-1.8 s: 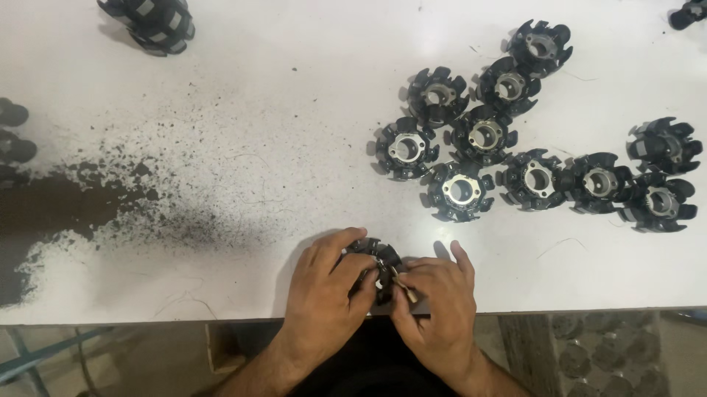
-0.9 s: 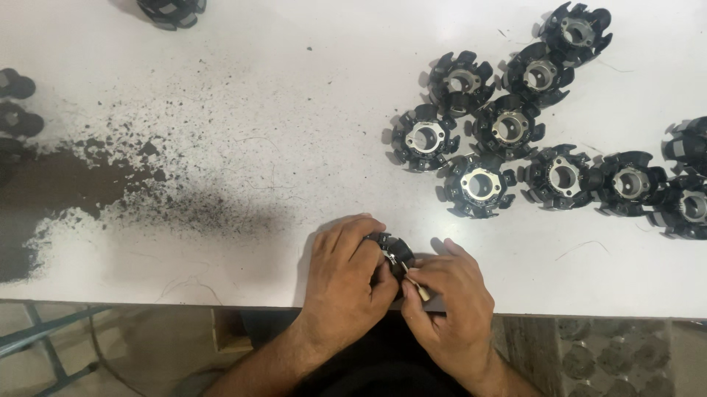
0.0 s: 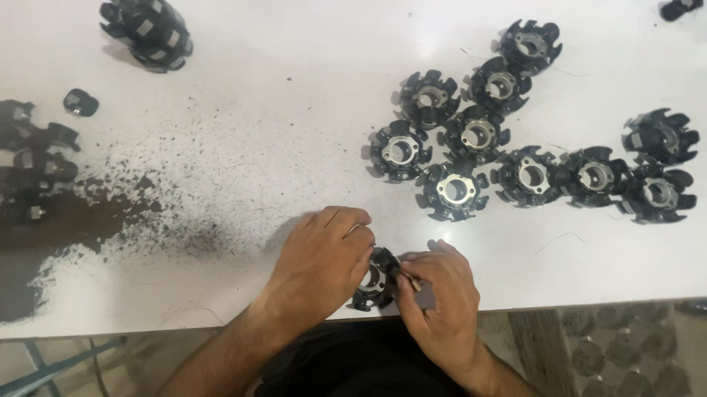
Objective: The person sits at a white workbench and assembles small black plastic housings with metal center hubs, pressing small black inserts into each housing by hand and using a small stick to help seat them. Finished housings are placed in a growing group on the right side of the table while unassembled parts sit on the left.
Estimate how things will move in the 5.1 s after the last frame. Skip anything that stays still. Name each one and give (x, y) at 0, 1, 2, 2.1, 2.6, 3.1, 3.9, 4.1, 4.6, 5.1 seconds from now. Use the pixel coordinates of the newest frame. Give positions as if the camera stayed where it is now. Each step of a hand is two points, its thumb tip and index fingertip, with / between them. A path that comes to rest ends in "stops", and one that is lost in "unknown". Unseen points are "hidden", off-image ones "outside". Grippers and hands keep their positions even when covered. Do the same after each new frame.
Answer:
small cream-handled blade tool: (411, 280) (403, 295) (392, 277) (430, 288) (501, 234) (491, 236) (438, 281) (450, 285) (420, 300) (410, 307)
black housing with metal hub: (370, 278) (381, 285) (382, 289) (402, 286) (484, 242) stops
black housing with metal hub: (135, 15) (135, 15) (135, 15) (135, 15) (142, 6) (211, 197) (279, 253) (369, 280) (378, 285) (376, 286)
black housing with metal hub: (148, 32) (148, 32) (148, 32) (148, 32) (159, 35) (223, 203) (224, 213) stops
black housing with metal hub: (161, 50) (161, 50) (161, 50) (161, 50) (172, 55) (237, 210) (229, 226) stops
left hand: (370, 254)/(370, 244) (368, 278)/(364, 266) (371, 295)/(366, 284) (353, 281)/(347, 272) outside (260, 198)/(190, 157) (307, 285)/(284, 200) (403, 299)/(367, 242) (385, 297)/(379, 276) (377, 294)/(372, 282)
right hand: (403, 276)/(408, 267) (391, 293)/(397, 283) (399, 292)/(399, 281) (420, 286)/(424, 277) (490, 230)/(501, 218) (485, 246)/(495, 238) (435, 289)/(440, 275) (446, 289)/(456, 278) (415, 304)/(422, 296) (397, 303)/(408, 295)

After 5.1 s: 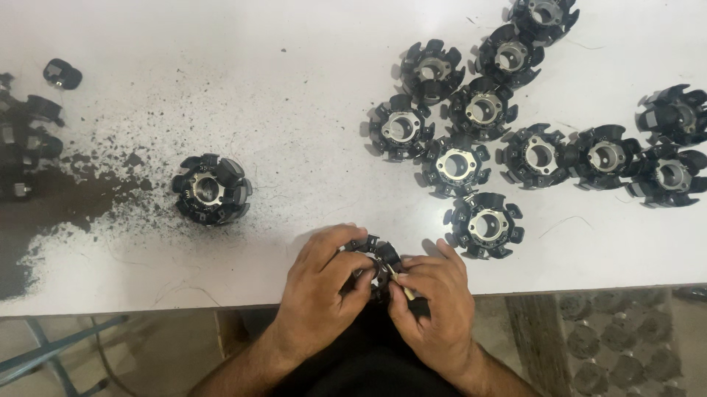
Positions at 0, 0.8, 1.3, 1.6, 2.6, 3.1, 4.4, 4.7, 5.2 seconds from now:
small cream-handled blade tool: (404, 289) (403, 284) (400, 287) (403, 289) (405, 266) (400, 259) (393, 274) (389, 273) (395, 260)
left hand: (370, 275)/(366, 262) (376, 268)/(370, 263) (376, 267)/(371, 261) (369, 264)/(360, 254) (360, 262)/(358, 249) (359, 279)/(370, 262) (363, 266)/(361, 255) (357, 269)/(357, 258) (361, 278)/(357, 260)
right hand: (391, 284)/(402, 277) (393, 282)/(401, 271) (393, 282)/(399, 277) (396, 284)/(404, 278) (398, 269)/(407, 260) (396, 265)/(404, 254) (390, 280)/(396, 276) (389, 282)/(395, 280) (396, 266)/(401, 261)

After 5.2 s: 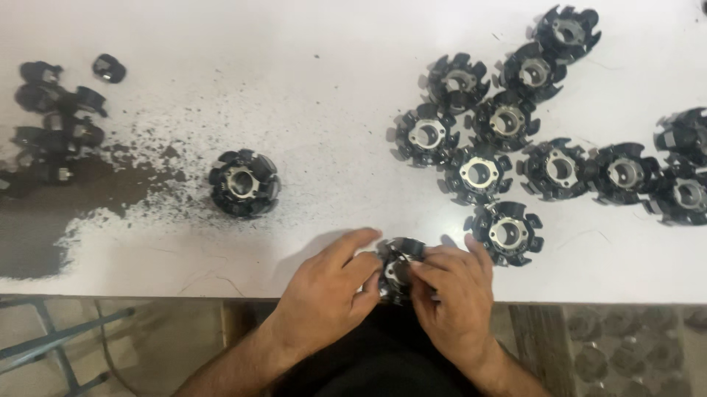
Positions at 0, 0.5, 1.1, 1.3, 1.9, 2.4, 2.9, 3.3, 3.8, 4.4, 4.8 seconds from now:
small cream-handled blade tool: (413, 264) (506, 228) (416, 286) (409, 284) (402, 278) (406, 281) (407, 280) (402, 274) (395, 267) (400, 267) (403, 268)
black housing with metal hub: (400, 270) (474, 232) stops
black housing with metal hub: (243, 183) (275, 200) (374, 265) (373, 264) (376, 264) (377, 261) (376, 261) (377, 261) (371, 262) stops
left hand: (380, 279)/(377, 261) (318, 234)/(275, 146) (380, 277)/(375, 256) (378, 275)/(371, 260) (373, 272)/(373, 256) (383, 265)/(378, 256) (377, 262)/(372, 255) (377, 262)/(374, 256) (372, 258)/(364, 254) (370, 258)/(360, 247) (365, 255)/(365, 240)
right hand: (413, 270)/(419, 265) (497, 234)/(516, 227) (413, 291)/(421, 282) (401, 286)/(407, 273) (400, 281)/(404, 277) (397, 279)/(404, 269) (401, 278)/(407, 272) (402, 275)/(405, 272) (398, 274)/(400, 268) (397, 258)/(404, 252) (396, 260)/(403, 250)

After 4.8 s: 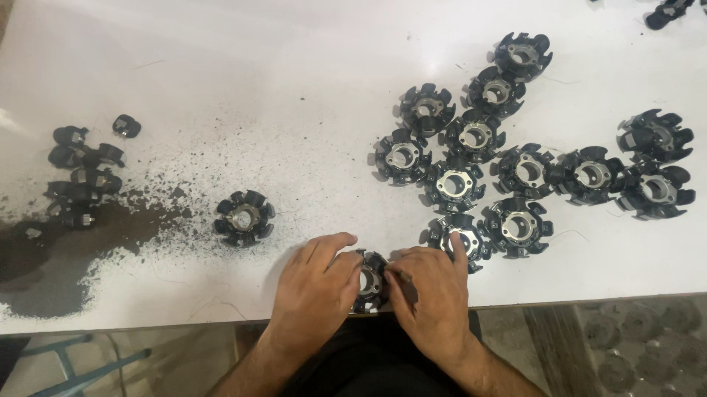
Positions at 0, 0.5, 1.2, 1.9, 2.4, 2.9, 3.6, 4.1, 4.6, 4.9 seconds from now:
small cream-handled blade tool: (396, 282) (400, 281) (385, 288) (421, 234) (426, 254) (388, 278) (381, 287) (380, 286) (384, 285) (386, 290)
black housing with metal hub: (363, 281) (366, 284) (369, 286) (395, 230) (390, 201) stops
black housing with metal hub: (244, 218) (244, 218) (244, 218) (244, 218) (342, 273) (344, 277) (350, 276) stops
left hand: (359, 272)/(358, 258) (359, 273)/(358, 261) (352, 288)/(348, 278) (331, 259)/(312, 231) (368, 305)/(337, 239) (331, 294)/(321, 284) (351, 280)/(346, 265) (358, 275)/(350, 269) (354, 277)/(348, 272) (357, 284)/(347, 268)
right hand: (390, 275)/(394, 265) (389, 280)/(392, 270) (382, 293)/(387, 288) (408, 235)/(413, 230) (426, 264)/(434, 256) (378, 277)/(378, 265) (376, 287)/(376, 276) (375, 284)/(375, 274) (379, 284)/(381, 276) (378, 287)/(382, 277)

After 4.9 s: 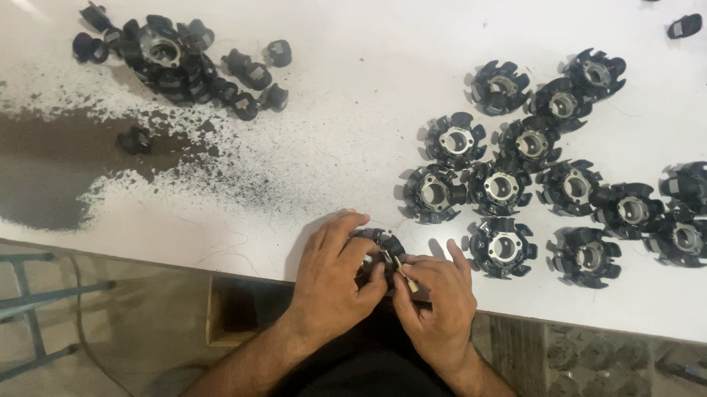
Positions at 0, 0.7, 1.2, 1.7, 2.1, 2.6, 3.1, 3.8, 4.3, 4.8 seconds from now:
small cream-handled blade tool: (408, 280) (406, 279) (402, 279) (404, 281) (404, 279) (408, 269) (408, 268) (404, 271) (388, 266) (383, 258)
left hand: (378, 268)/(372, 250) (377, 261)/(377, 249) (379, 265)/(378, 253) (376, 262)/(371, 256) (377, 261)/(373, 255) (371, 258)/(366, 238) (369, 258)/(363, 242) (369, 261)/(371, 249) (357, 261)/(357, 254) (356, 269)/(361, 256)
right hand: (398, 276)/(408, 267) (395, 275)/(404, 267) (393, 276)/(400, 268) (393, 277)/(403, 269) (395, 271)/(401, 265) (398, 264)/(406, 256) (396, 261)/(404, 254) (392, 270)/(400, 259) (386, 276)/(393, 268) (384, 271)/(386, 263)

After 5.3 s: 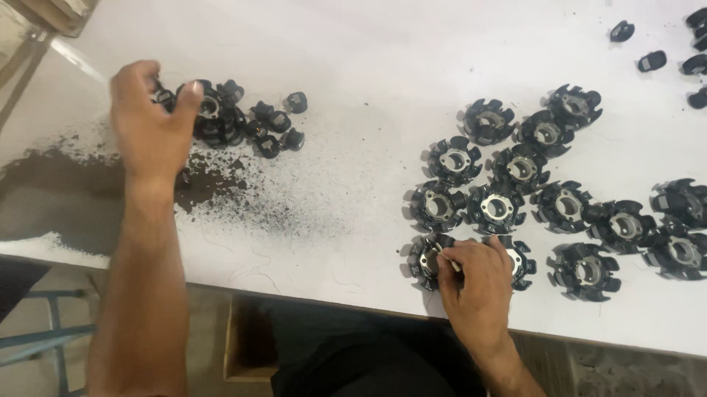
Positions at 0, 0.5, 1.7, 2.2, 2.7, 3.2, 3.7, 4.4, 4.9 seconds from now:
small cream-handled blade tool: (452, 262) (452, 257) (436, 292) (413, 295) (411, 292) (406, 286) (397, 276) (415, 282) (397, 289)
black housing with metal hub: (435, 261) (435, 259) (469, 240) stops
black housing with metal hub: (203, 106) (237, 183) (323, 141) stops
black housing with metal hub: (215, 120) (247, 193) (386, 272) (386, 276) (387, 275) (382, 276) (382, 278) (380, 276) (384, 283)
black housing with metal hub: (225, 131) (252, 202) (268, 225) stops
left hand: (198, 84)/(157, 66) (256, 228)/(239, 140) (392, 291)/(394, 266) (382, 283)/(381, 270) (385, 279)/(380, 276) (380, 280)/(380, 273) (381, 279)/(382, 271) (372, 275)/(369, 262) (374, 274)/(372, 265)
right hand: (442, 260)/(448, 252) (444, 257)/(450, 249) (433, 298)/(442, 289) (404, 293)/(410, 281) (404, 293)/(409, 280) (402, 289)/(404, 277) (403, 291)/(400, 279) (405, 281)/(410, 269) (392, 294)/(398, 285)

